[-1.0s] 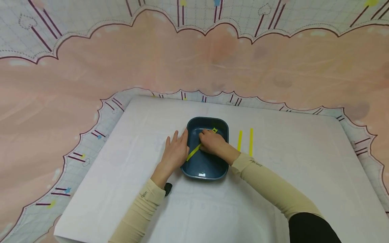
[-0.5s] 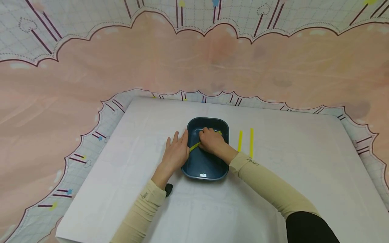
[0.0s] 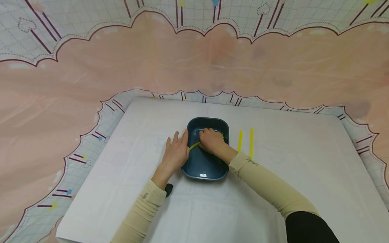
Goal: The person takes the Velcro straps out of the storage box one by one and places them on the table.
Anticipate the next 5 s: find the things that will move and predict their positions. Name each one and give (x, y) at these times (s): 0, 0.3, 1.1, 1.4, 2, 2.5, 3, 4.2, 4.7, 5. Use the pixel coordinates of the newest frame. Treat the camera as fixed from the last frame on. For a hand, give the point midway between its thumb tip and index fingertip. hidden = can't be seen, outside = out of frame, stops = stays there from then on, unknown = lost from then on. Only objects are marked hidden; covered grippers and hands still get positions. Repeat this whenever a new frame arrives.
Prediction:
yellow Velcro strap: (204, 142) (204, 143) (203, 137) (204, 136) (209, 131) (215, 127) (231, 126) (263, 137) (265, 147) (264, 149)
right hand: (197, 140) (196, 141) (198, 136) (199, 134) (204, 131) (211, 126) (226, 125) (259, 135) (260, 145) (259, 146)

